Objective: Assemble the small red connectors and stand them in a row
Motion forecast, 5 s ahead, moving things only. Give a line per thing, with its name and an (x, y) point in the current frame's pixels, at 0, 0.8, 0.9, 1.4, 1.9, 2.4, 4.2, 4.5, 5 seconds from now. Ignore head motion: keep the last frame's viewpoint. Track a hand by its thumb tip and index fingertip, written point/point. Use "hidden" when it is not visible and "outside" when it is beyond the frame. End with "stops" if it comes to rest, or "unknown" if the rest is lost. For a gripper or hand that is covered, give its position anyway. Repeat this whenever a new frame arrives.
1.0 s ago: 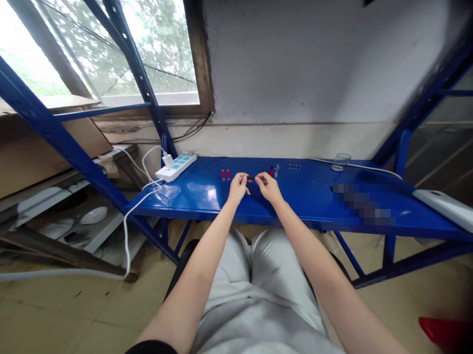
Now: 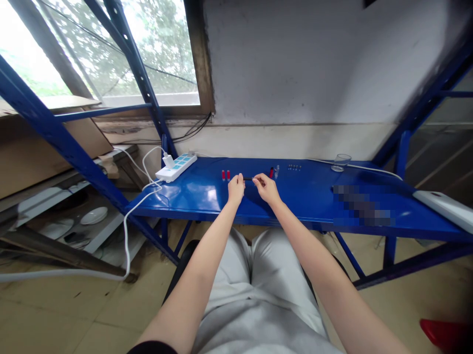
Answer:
dark red connector: (248, 180) (246, 180) (247, 178) (250, 181) hidden hidden (270, 174) stops
right hand: (254, 179)/(253, 181) (255, 180)/(254, 181) (255, 179)/(255, 179) (261, 175)/(260, 185) (261, 175)/(261, 186) (263, 174)/(261, 182) (268, 178)/(270, 179) stops

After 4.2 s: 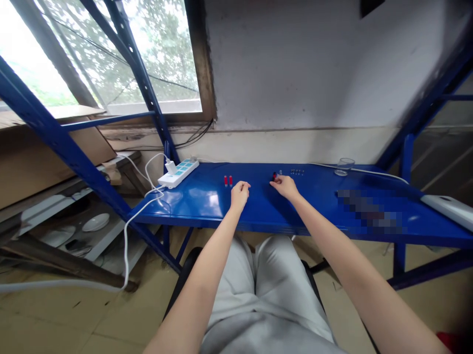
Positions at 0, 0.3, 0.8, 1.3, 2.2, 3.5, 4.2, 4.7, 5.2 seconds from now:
small red connector: (231, 180) (231, 180) (231, 180) (231, 180) (231, 180) (231, 180) (231, 179) (239, 181) (255, 180)
left hand: (247, 184)/(250, 188) (247, 185)/(250, 189) (247, 186)/(251, 189) (247, 186)/(251, 189) (247, 186)/(250, 190) (255, 179)/(254, 183) (233, 183)/(233, 178) (239, 178)/(240, 180) (252, 182)/(252, 181)
right hand: (271, 183)/(274, 185) (275, 183)/(276, 183) (274, 182)/(276, 183) (278, 184)/(278, 183) (277, 184)/(280, 185) (259, 184)/(258, 188) (259, 184)/(259, 189) (259, 185)/(259, 189) (265, 181)/(261, 184)

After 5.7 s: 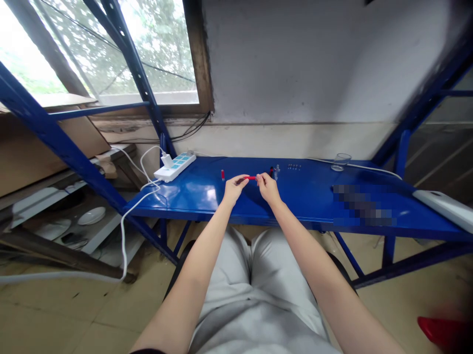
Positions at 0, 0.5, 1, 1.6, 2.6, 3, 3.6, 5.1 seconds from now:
small red connector: (251, 178) (244, 178) (251, 181) (249, 187) (249, 187) (248, 187) (251, 181) (271, 178)
left hand: (249, 180)/(249, 177) (241, 173)/(243, 180) (249, 178)/(249, 182) (249, 180)/(250, 182) (249, 181)/(249, 186) (247, 181)/(247, 185) (246, 182)/(245, 180) (244, 186)/(246, 184)
right hand: (259, 175)/(257, 183) (260, 175)/(258, 181) (256, 177)/(256, 179) (250, 185)/(249, 188) (252, 182)/(251, 186) (250, 185)/(249, 186) (251, 184)/(252, 183) (270, 178)/(272, 178)

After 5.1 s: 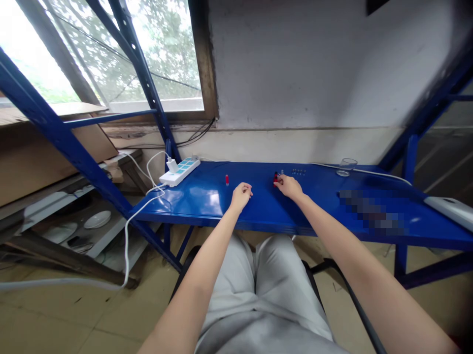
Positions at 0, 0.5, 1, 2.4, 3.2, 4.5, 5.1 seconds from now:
small red connector: (227, 179) (227, 179) (227, 179) (227, 179) hidden (249, 187) (252, 187)
left hand: (249, 191)/(251, 189) (249, 191)/(251, 189) (249, 191)/(251, 189) (246, 185)/(247, 182) (231, 173)/(229, 172) (245, 179)/(249, 187) (249, 180)/(250, 185)
right hand: (275, 183)/(277, 183) (281, 185)/(281, 184) (279, 186)/(282, 186) (258, 186)/(256, 189) (256, 189)/(255, 192) (255, 188)/(255, 191) (257, 188)/(254, 185)

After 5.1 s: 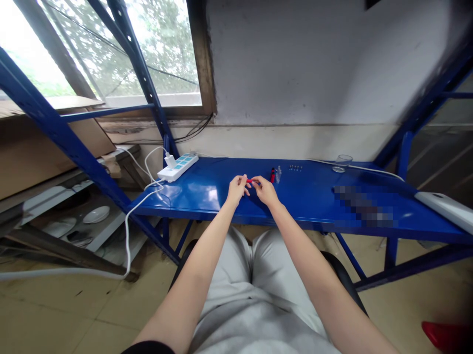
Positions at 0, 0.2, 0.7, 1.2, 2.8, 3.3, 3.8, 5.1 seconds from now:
small red connector: (249, 182) (250, 181) (244, 178) (253, 184) (249, 186) (267, 182) (273, 181) (273, 181)
clear plastic sleeve: hidden hidden (252, 177) (251, 180) hidden hidden hidden (278, 183)
left hand: (246, 175)/(247, 181) (249, 178)/(248, 180) (242, 176)/(243, 180) (251, 181)/(250, 183) (248, 181)/(247, 181) (247, 180)/(247, 182) (249, 182)/(248, 183) (251, 185)/(253, 185)
right hand: (254, 183)/(251, 181) (255, 183)/(252, 180) (259, 180)/(256, 177) (255, 181)/(252, 181) (249, 190)/(250, 191) (266, 185)/(268, 187) (274, 184)/(275, 186) (278, 186)/(281, 186)

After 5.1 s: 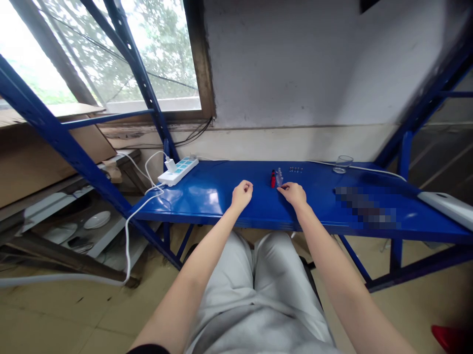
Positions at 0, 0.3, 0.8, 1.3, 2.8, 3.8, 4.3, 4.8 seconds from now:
small red connector: (273, 184) (273, 184) (270, 184) (266, 184) (262, 185) (267, 186) (266, 187) (262, 184)
left hand: (252, 188)/(254, 188) (268, 194)/(272, 183) (275, 187)/(276, 178) (264, 184)/(264, 184) (258, 185)/(258, 185) (263, 189)/(267, 183) (262, 187)/(263, 186) (263, 188)/(263, 188)
right hand: (279, 188)/(281, 188) (279, 188)/(281, 188) (280, 188)/(282, 188) (280, 188)/(282, 188) (274, 190)/(275, 192) (274, 189)/(274, 191) (270, 190)/(271, 191) (266, 189)/(267, 190)

